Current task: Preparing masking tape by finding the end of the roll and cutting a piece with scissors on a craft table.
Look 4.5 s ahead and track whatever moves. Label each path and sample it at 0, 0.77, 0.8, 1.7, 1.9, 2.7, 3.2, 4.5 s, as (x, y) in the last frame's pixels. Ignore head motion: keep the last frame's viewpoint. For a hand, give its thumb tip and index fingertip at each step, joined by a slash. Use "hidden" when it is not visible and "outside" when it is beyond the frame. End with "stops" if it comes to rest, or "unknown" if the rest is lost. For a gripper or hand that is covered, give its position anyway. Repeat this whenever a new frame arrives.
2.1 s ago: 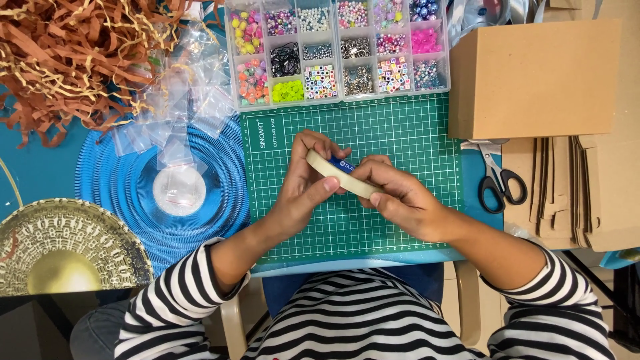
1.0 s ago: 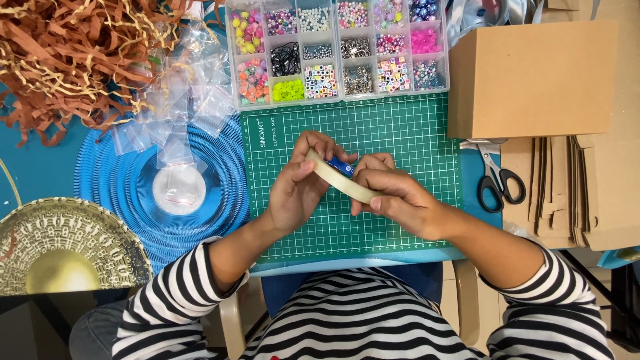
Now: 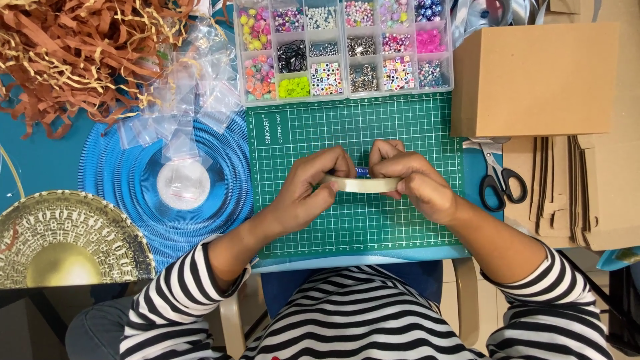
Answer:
cream tape roll with blue core: (362, 182) (362, 184) (362, 183) (350, 189) (351, 189) (337, 143) (346, 149) (352, 156)
left hand: (337, 191)/(340, 189) (340, 190)/(344, 191) (339, 189)/(344, 190) (313, 169)/(319, 177) (312, 169)/(317, 177) (363, 187)/(311, 105) (366, 194)/(337, 106) (369, 208)/(350, 134)
right hand: (400, 192)/(399, 198) (397, 187)/(403, 199) (397, 187)/(403, 199) (390, 214)/(370, 221) (389, 213)/(365, 222) (353, 172)/(320, 150) (353, 186)/(323, 177) (365, 178)/(367, 200)

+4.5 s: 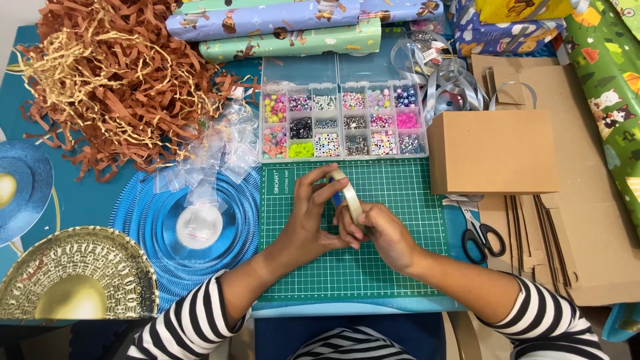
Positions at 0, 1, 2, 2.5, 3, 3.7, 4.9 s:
cream tape roll with blue core: (347, 199) (347, 193) (339, 183) (345, 189) (344, 186) (346, 190) (324, 179)
left hand: (362, 248)/(345, 180) (360, 234)/(335, 159) (360, 225)/(319, 152) (362, 230)/(330, 160) (359, 225)/(331, 161) (362, 236)/(329, 154) (313, 191)/(319, 182)
right hand: (357, 217)/(359, 237) (357, 211)/(330, 209) (351, 195)/(329, 199) (352, 200)/(322, 194) (351, 208)/(320, 195) (357, 210)/(329, 203) (362, 181)/(372, 176)

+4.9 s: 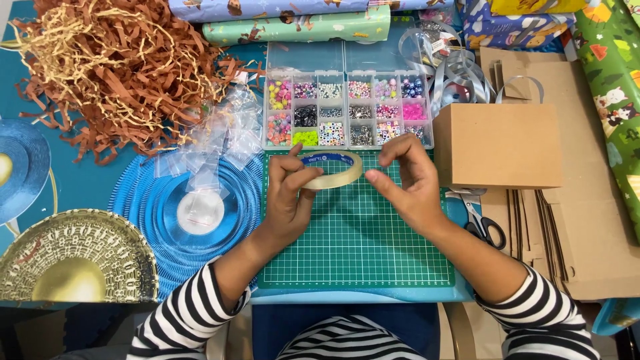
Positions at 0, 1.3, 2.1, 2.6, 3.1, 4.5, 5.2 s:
cream tape roll with blue core: (330, 169) (332, 188) (340, 187) (339, 189) (339, 190) (343, 193) (347, 186)
left hand: (318, 181)/(324, 171) (326, 192)/(301, 171) outside unknown
right hand: (368, 172)/(378, 167) (360, 199)/(339, 197) (363, 191)/(350, 203) (364, 193)/(350, 204) (365, 195)/(350, 206) (357, 212)/(331, 207) (361, 198)/(330, 184)

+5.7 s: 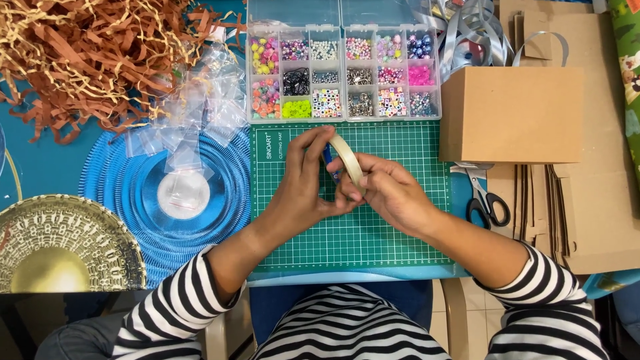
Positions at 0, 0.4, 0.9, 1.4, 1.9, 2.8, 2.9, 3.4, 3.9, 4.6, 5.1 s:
cream tape roll with blue core: (344, 166) (344, 166) (344, 167) (345, 167) (348, 179) (340, 182) (337, 179) (344, 189) (347, 202) (345, 191) (331, 187)
left hand: (357, 205)/(331, 129) (357, 206)/(330, 129) (357, 205)/(330, 129) (358, 206)/(330, 131) (360, 227)/(343, 133) (358, 229)/(336, 131) (357, 225)/(331, 129) (353, 240)/(346, 139) (346, 244)/(367, 162) (353, 224)/(351, 137) (342, 215)/(312, 168)
right hand: (363, 182)/(331, 167) (360, 182)/(326, 165) (359, 184)/(327, 169) (359, 185)/(327, 168) (357, 174)/(324, 171) (345, 213)/(356, 197) (343, 211)/(346, 202) (358, 203)/(347, 179) (370, 219)/(358, 199) (378, 189)/(361, 181) (358, 205)/(347, 209)

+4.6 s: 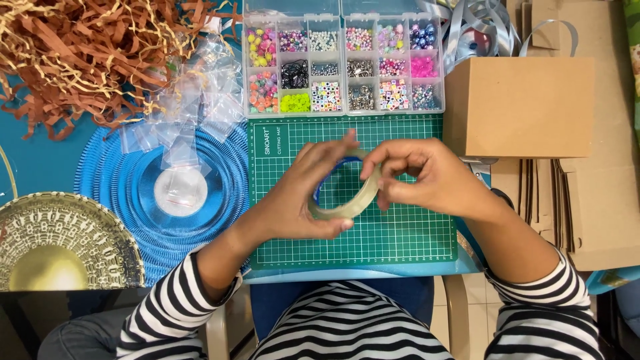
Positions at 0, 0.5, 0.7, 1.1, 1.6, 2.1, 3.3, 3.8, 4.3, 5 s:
cream tape roll with blue core: (345, 189) (330, 186) (345, 192) (349, 199) (347, 183) (350, 185) (349, 189) (353, 195) (351, 198) (356, 197)
left hand: (354, 223)/(352, 134) (343, 215)/(311, 167) (357, 217)/(327, 169) (366, 221)/(336, 174) (331, 182)/(327, 160) (340, 192)/(337, 169) (365, 200)/(319, 177) (368, 211)/(332, 208) (365, 211)/(292, 222) (366, 227)/(307, 214)
right hand: (379, 187)/(362, 179) (359, 204)/(348, 208) (373, 205)/(362, 218) (383, 213)/(376, 226) (398, 214)/(368, 227) (395, 209)/(375, 222) (384, 201)/(379, 215) (373, 208)/(372, 212) (383, 205)/(378, 216) (371, 226)/(372, 225)

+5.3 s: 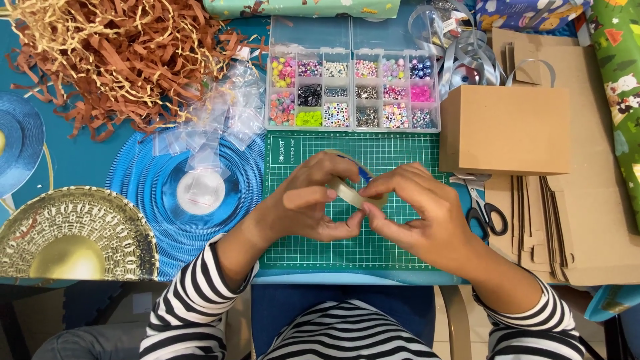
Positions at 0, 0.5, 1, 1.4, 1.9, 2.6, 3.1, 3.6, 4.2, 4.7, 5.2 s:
cream tape roll with blue core: (355, 181) (353, 149) (352, 150) (355, 155) (356, 154) (353, 160) (352, 160) (351, 161) (352, 163) (350, 167) (353, 172)
left hand: (370, 210)/(337, 201) (372, 183)/(365, 171) (376, 185)/(366, 175) (379, 188)/(369, 181) (382, 190)/(375, 182) (379, 191)/(371, 184) (378, 190)/(371, 182) (377, 189)/(370, 182) (377, 189)/(371, 176) (377, 192)/(368, 173) (377, 194)/(368, 175)
right hand: (365, 204)/(361, 197) (374, 170)/(371, 164) (370, 174)/(371, 169) (372, 173)/(375, 175) (372, 171)/(373, 155) (371, 169)/(366, 164) (370, 170)/(365, 165) (369, 164)/(363, 161) (368, 161)/(362, 154) (373, 161)/(370, 165) (365, 168)/(362, 143)

